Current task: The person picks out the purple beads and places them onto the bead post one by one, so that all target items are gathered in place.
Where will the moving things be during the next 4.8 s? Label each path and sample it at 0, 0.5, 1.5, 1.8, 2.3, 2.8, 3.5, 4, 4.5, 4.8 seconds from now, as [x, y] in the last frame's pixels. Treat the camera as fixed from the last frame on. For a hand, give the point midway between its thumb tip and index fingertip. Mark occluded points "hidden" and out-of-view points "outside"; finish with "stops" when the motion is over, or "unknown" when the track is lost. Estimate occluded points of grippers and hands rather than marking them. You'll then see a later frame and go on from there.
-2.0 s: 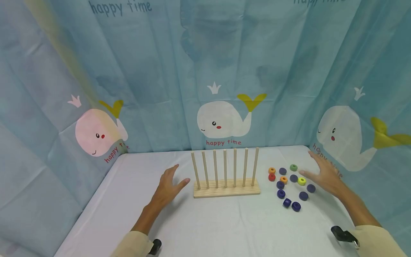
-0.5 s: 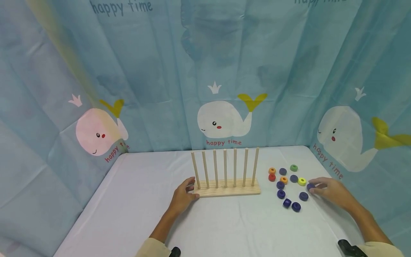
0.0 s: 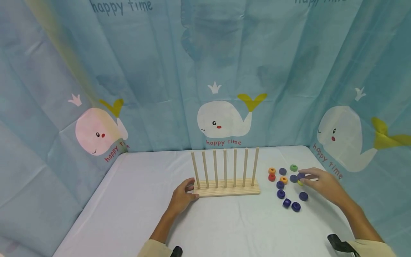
purple bead: [301, 176] [286, 167] [262, 156] [254, 154] [236, 150] [221, 149] [205, 150] [197, 151] [193, 150] [192, 150]
right hand: [298, 177] [283, 169] [259, 159] [251, 157] [233, 152] [217, 151] [199, 151] [192, 152] [188, 152] [187, 151]

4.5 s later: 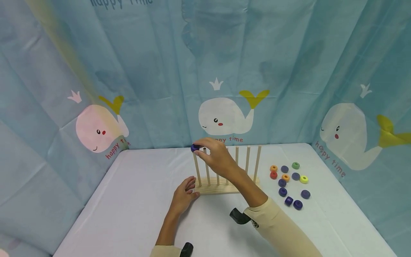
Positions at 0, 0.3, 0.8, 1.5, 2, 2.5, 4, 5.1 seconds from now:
purple bead: [195, 148] [193, 147] [195, 162] [200, 184] stops
right hand: [190, 150] [188, 149] [189, 148] [211, 146] [238, 150] [262, 156] [304, 188] [303, 196]

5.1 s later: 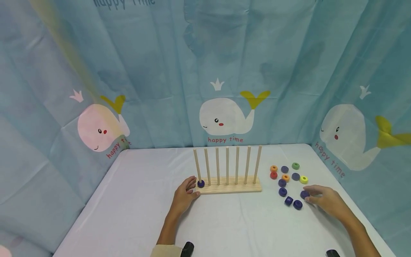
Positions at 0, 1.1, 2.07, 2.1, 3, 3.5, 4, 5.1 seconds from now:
purple bead: [304, 194] [301, 183] [278, 158] [277, 158] [249, 148] [234, 148] [221, 148] [198, 149]
right hand: [302, 196] [298, 184] [276, 160] [276, 159] [247, 150] [230, 149] [216, 149] [193, 150]

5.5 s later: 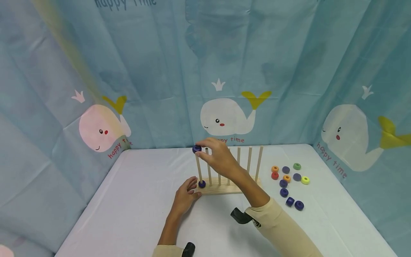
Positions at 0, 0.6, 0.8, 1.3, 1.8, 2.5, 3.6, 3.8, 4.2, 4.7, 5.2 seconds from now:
purple bead: [196, 148] [196, 148] [196, 148] [201, 181] stops
right hand: [191, 150] [191, 149] [190, 149] [194, 148] [208, 147] [248, 153] [280, 159] [281, 161] [282, 167] [283, 173] [282, 177]

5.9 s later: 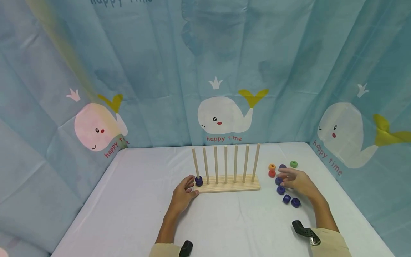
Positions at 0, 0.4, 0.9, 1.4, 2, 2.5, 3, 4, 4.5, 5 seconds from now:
purple bead: [279, 181] [279, 181] [279, 177] [280, 171] [276, 163] [273, 152] [266, 143] [239, 141] [225, 142] [214, 142]
right hand: [277, 178] [276, 179] [277, 176] [278, 170] [275, 163] [272, 153] [265, 144] [236, 142] [220, 144] [210, 143]

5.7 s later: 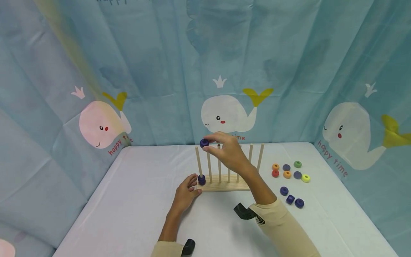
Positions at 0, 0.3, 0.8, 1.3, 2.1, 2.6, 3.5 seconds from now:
purple bead: [204, 143] [200, 145] [197, 145] [198, 156] [201, 174] stops
right hand: [199, 145] [194, 147] [192, 146] [191, 147] [207, 144] [229, 146] [264, 155]

